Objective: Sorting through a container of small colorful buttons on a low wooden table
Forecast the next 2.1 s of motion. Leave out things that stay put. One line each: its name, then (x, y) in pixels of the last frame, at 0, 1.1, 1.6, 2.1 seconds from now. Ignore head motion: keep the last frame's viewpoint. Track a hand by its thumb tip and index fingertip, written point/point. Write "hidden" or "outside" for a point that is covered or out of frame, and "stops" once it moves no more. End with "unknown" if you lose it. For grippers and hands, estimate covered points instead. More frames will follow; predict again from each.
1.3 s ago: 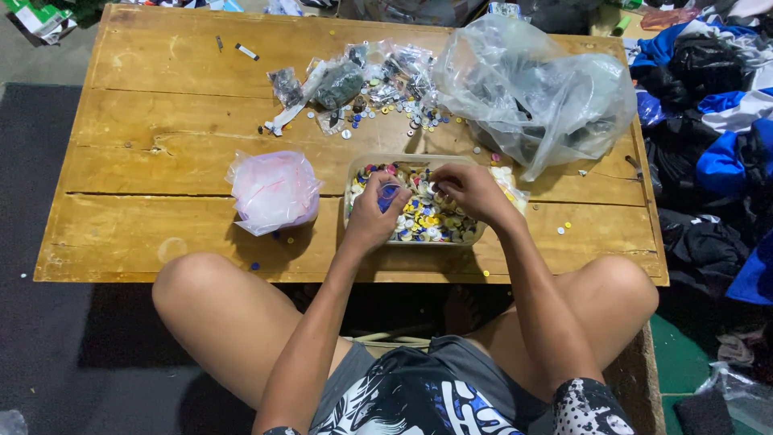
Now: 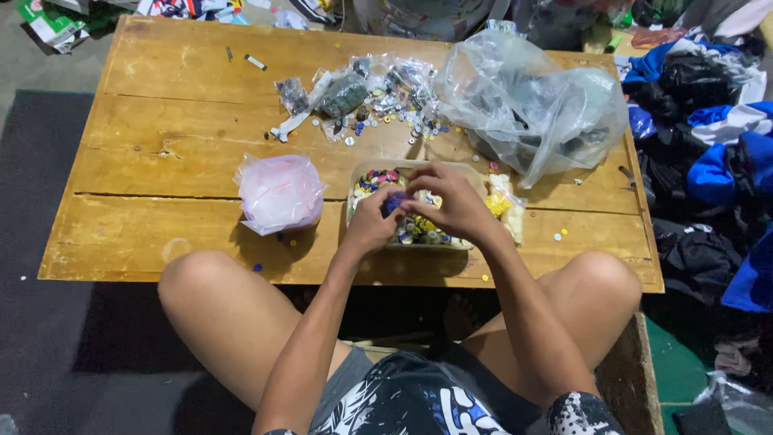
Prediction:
left hand: (407, 209)/(408, 191) (416, 213)/(412, 179) (415, 211)/(405, 183) (404, 187)/(395, 180)
right hand: (404, 205)/(405, 196) (420, 193)/(410, 180) (450, 175)/(434, 156) (451, 211)/(452, 209)

